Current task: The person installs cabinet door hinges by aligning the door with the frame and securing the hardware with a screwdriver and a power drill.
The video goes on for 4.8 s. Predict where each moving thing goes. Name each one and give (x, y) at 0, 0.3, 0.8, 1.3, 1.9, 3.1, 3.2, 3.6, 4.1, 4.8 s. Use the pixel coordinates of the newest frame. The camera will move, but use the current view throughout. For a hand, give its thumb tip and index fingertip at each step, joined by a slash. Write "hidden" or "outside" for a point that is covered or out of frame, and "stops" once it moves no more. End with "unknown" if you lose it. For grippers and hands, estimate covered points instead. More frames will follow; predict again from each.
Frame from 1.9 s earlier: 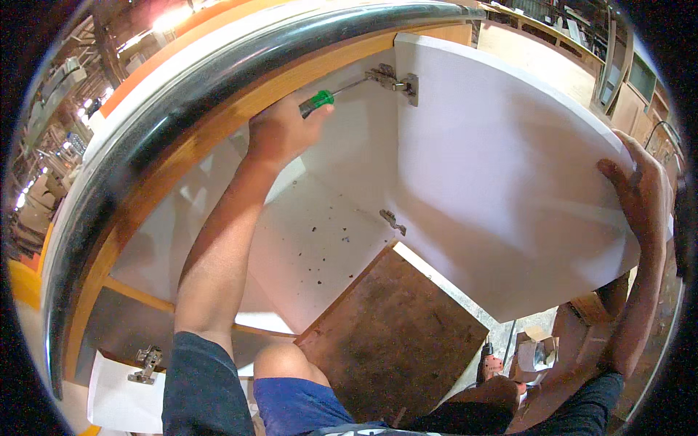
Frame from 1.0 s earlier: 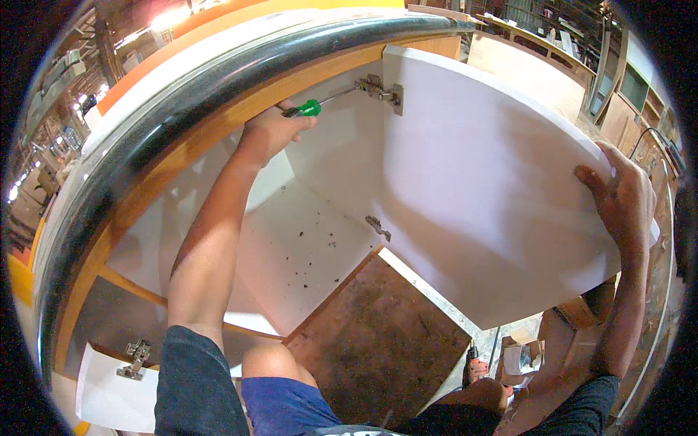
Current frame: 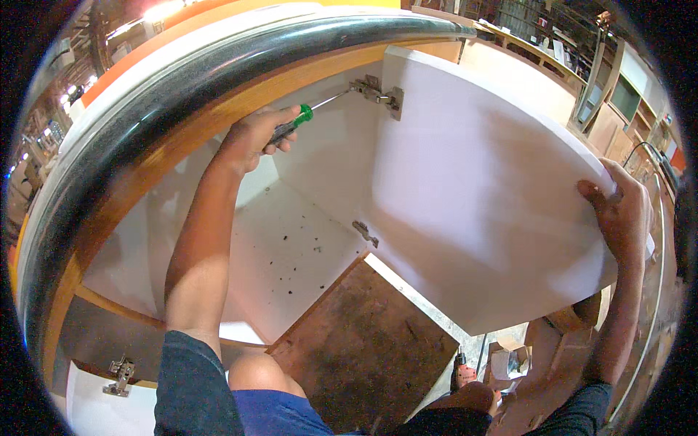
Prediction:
green-handled screwdriver: (305, 112) (300, 113) (308, 114) (303, 109) (310, 120) (328, 240) (321, 252) (331, 264) (334, 256) (344, 253)
wood-veneer cabinet door with white inside: (487, 196) (487, 193) (488, 197) (488, 194) (488, 196) (451, 231) stops
left hand: (300, 111)/(292, 126) (288, 102)/(291, 117) (307, 130)/(298, 115) (299, 111)/(277, 123) (317, 116)/(306, 137) (332, 239)/(324, 252) (323, 253)/(317, 267) (332, 267)/(325, 273) (337, 259)/(330, 262) (344, 260)/(338, 246)

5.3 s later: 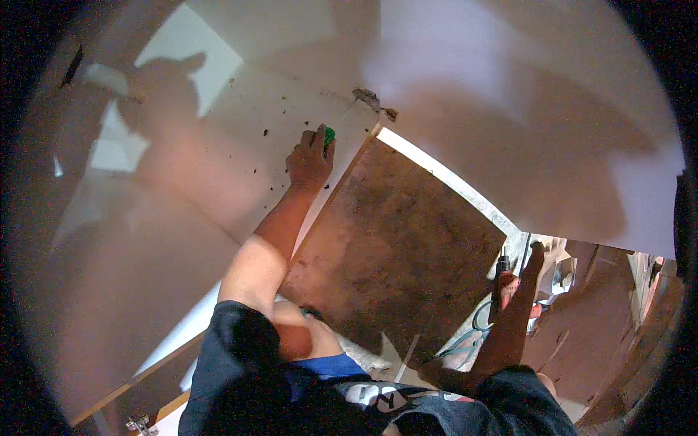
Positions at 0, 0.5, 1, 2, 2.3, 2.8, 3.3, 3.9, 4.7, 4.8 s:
wood-veneer cabinet door with white inside: (521, 109) (518, 109) (527, 110) (533, 109) (530, 110) (537, 111) (534, 114) (530, 109) stops
left hand: (332, 142)/(322, 126) (330, 141)/(322, 130) (332, 137)/(324, 145) (326, 129)/(317, 138) (330, 140)/(317, 141) (329, 126)/(320, 136) (318, 122)/(322, 139) (315, 124)/(326, 140) (329, 138)/(317, 142) (329, 137)/(322, 146)

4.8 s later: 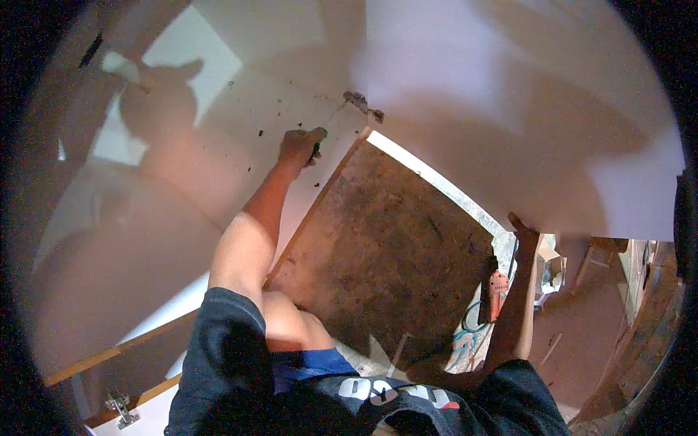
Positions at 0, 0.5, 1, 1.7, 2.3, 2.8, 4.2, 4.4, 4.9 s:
green-handled screwdriver: (322, 133) (323, 127) (317, 127) (322, 131) (315, 129) (302, 138) (339, 146) stops
wood-veneer cabinet door with white inside: (513, 104) (517, 106) (513, 105) (510, 109) (507, 107) (498, 92) (492, 98) stops
left hand: (323, 136)/(316, 145) (324, 129)/(318, 136) (319, 134)/(308, 133) (325, 137)/(316, 144) (320, 133)/(310, 132) (304, 143)/(289, 144) (335, 143)/(334, 153) (336, 143)/(337, 153) (330, 140)/(339, 155)
right hand: (508, 218)/(529, 207) (513, 220)/(530, 206) (512, 218)/(530, 206) (510, 218)/(527, 206) (509, 218)/(531, 204) (498, 208)/(516, 194) (346, 120)/(354, 108) stops

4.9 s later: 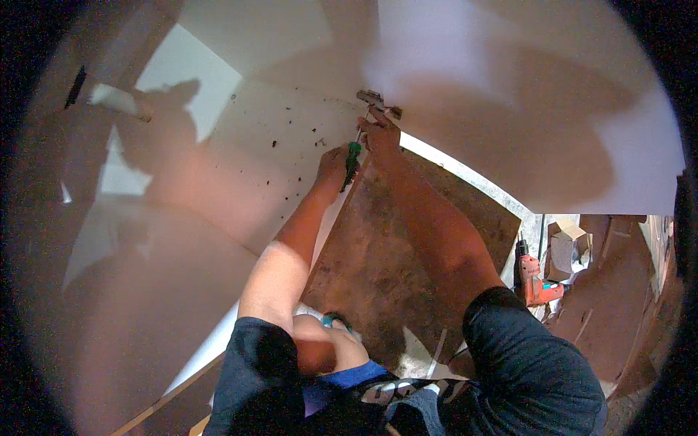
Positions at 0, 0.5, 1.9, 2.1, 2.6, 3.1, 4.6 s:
green-handled screwdriver: (354, 148) (368, 140) (348, 140) (339, 146) (338, 145) (343, 143) (275, 155)
wood-veneer cabinet door with white inside: (523, 87) (523, 87) (523, 87) (523, 87) (523, 87) (523, 87) (612, 181)
left hand: (345, 144)/(356, 157) (358, 134)/(370, 144) (350, 148)/(345, 155) (342, 162)/(339, 161) (341, 153)/(331, 149) (349, 146)/(333, 143) (308, 151)/(326, 165)
right hand: (358, 118)/(369, 108) (376, 112)/(386, 105) (357, 121)/(349, 124) (348, 122)/(339, 126) (352, 116)/(343, 120) (362, 110)/(353, 114) unknown

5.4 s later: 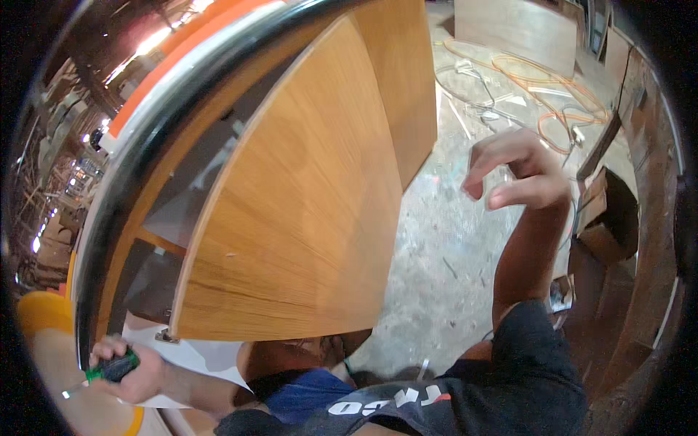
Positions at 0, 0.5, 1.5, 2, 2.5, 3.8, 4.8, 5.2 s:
green-handled screwdriver: (98, 373) (111, 376) (329, 234) (486, 132) (559, 123) (532, 127) (478, 225) (479, 233)
wood-veneer cabinet door with white inside: (305, 207) (311, 165) (311, 165) (311, 165) (311, 165) (311, 165) (320, 165) (297, 172)
left hand: (97, 387)/(96, 360) (105, 393)/(105, 362) (347, 248)/(344, 241) (287, 144)/(324, 116) (75, 193)/(172, 105) (224, 283)/(207, 269) (222, 247)/(194, 260) (193, 258)/(191, 250)
right hand: (491, 210)/(474, 192) (516, 164)/(502, 147) (427, 222)/(402, 202) (492, 104)/(471, 130) (566, 89)/(543, 106) (535, 103)/(522, 122) (478, 227)/(478, 218) (481, 235)/(491, 222)

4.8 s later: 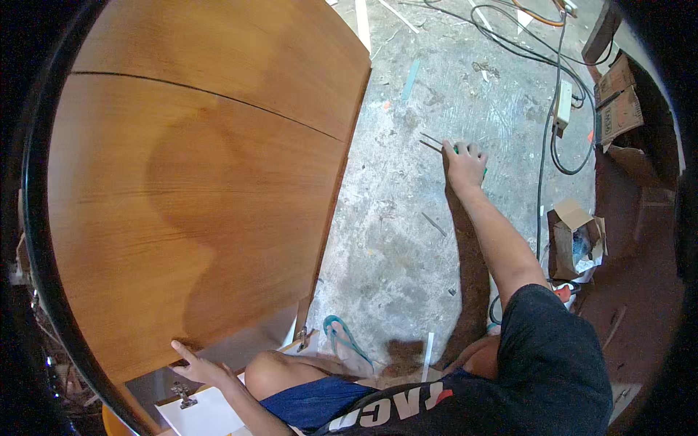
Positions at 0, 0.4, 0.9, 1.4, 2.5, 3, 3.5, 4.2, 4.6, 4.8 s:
green-handled screwdriver: (454, 149) (459, 158) (463, 164) (459, 164) (464, 152) (474, 156) stops
wood-veneer cabinet door with white inside: (196, 213) (188, 225) (192, 230) (188, 231) (180, 218) hidden hidden hidden hidden (150, 222)
left hand: (171, 342)/(167, 349) (161, 359)/(161, 340) (164, 370)/(164, 351) (165, 375)/(168, 351) (197, 336)/(198, 327) unknown
right hand: (453, 157)/(450, 143) (460, 165)/(470, 145) (462, 166)/(471, 151) (462, 166)/(471, 151) (452, 146)/(470, 127) (385, 79)/(401, 80) (363, 94)/(380, 98) unknown

